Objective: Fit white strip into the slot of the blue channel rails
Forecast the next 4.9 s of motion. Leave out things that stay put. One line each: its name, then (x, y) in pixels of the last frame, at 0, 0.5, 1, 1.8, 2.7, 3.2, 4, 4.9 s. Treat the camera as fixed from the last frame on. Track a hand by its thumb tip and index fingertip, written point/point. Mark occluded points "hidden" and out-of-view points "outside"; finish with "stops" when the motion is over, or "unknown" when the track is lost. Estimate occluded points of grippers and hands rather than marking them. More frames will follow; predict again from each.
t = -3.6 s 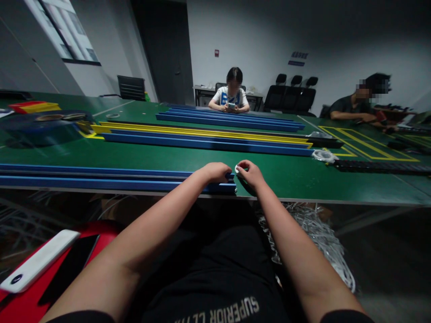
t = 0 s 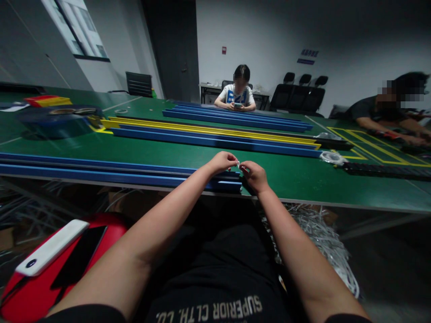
right hand: (242, 169)/(238, 168) (242, 168)/(239, 166) (243, 168)/(240, 166) (242, 167)/(241, 165) (243, 167)/(241, 166) (243, 166)/(243, 166) (243, 167)/(242, 167) (252, 165)/(254, 165)

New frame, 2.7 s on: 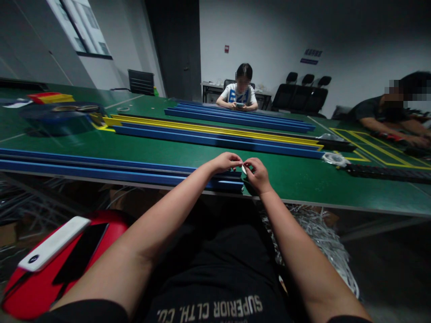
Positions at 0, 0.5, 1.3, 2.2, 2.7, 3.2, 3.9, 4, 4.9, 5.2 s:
long blue channel rail: (118, 170) (118, 170) (118, 170) (118, 170) (118, 170) (118, 170) (106, 168) (104, 168) (99, 168) (152, 171)
left hand: (244, 165)/(243, 166) (245, 166)/(243, 167) (244, 166)/(243, 166) (243, 166)/(244, 166) (243, 166)/(242, 168) (243, 166)/(241, 168) (226, 152)/(229, 150) (219, 157)/(220, 155) (148, 164)/(147, 163) (196, 167)/(191, 167)
right hand: (245, 167)/(243, 166) (245, 166)/(245, 166) (245, 167)/(244, 167) (255, 165)/(257, 165) (314, 185)/(319, 186) (336, 184)/(336, 183) (218, 173)/(222, 174) (218, 172)/(221, 175) (224, 166)/(228, 173) (268, 168)/(269, 176)

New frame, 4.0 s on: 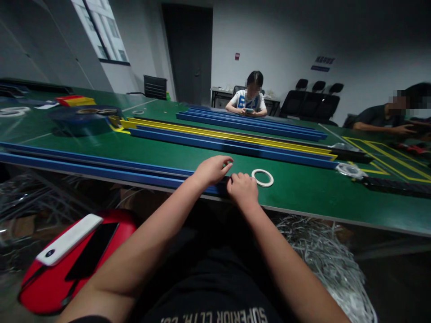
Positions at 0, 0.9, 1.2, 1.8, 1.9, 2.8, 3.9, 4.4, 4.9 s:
long blue channel rail: (123, 170) (116, 169) (165, 175) (219, 181) (230, 183) (322, 199) (332, 201) stops
left hand: (232, 165)/(232, 162) (162, 168)/(160, 166) (208, 174)/(202, 172) (234, 176)/(233, 168) (210, 168)/(207, 164) (237, 171)/(233, 172) (216, 186)/(215, 170) (215, 188)/(215, 171) (216, 182)/(214, 168)
right hand: (229, 179)/(232, 182) (236, 173)/(239, 181) (280, 177)/(281, 185) (281, 178)/(282, 188) (293, 181)/(293, 189) (262, 177)/(263, 181) (283, 185)/(286, 181) (284, 187)/(287, 184) (283, 180)/(284, 181)

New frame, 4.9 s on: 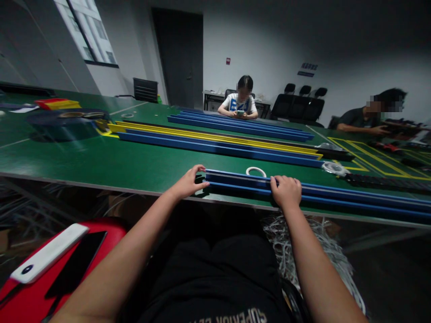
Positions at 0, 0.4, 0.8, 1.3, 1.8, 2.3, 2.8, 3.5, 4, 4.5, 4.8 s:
long blue channel rail: (318, 196) (320, 199) (322, 200) (323, 201) (324, 201) stops
left hand: (208, 184)/(206, 170) (206, 179)/(208, 176) (209, 183)/(210, 176) (209, 181)/(209, 175) (209, 183)/(210, 179) (208, 180)/(207, 176) (209, 184)/(211, 178) (206, 177)/(209, 177) (206, 180)/(210, 178) (205, 174)/(207, 176) (209, 173)/(206, 173)

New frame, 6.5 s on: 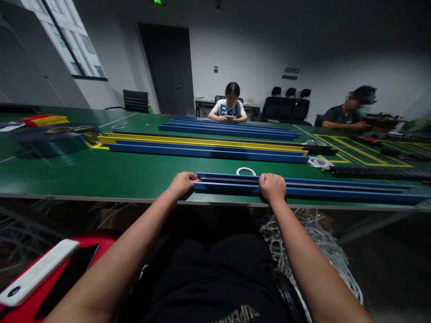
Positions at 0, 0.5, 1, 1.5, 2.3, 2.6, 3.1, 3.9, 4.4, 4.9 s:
left hand: (200, 182)/(198, 182) (197, 176)/(196, 175) (202, 178)/(200, 179) (201, 177)/(200, 177) (199, 178)/(198, 179) (200, 179)/(201, 176) (200, 179)/(201, 174) (193, 181)/(195, 180) (194, 184)/(200, 180) (194, 183)/(199, 180)

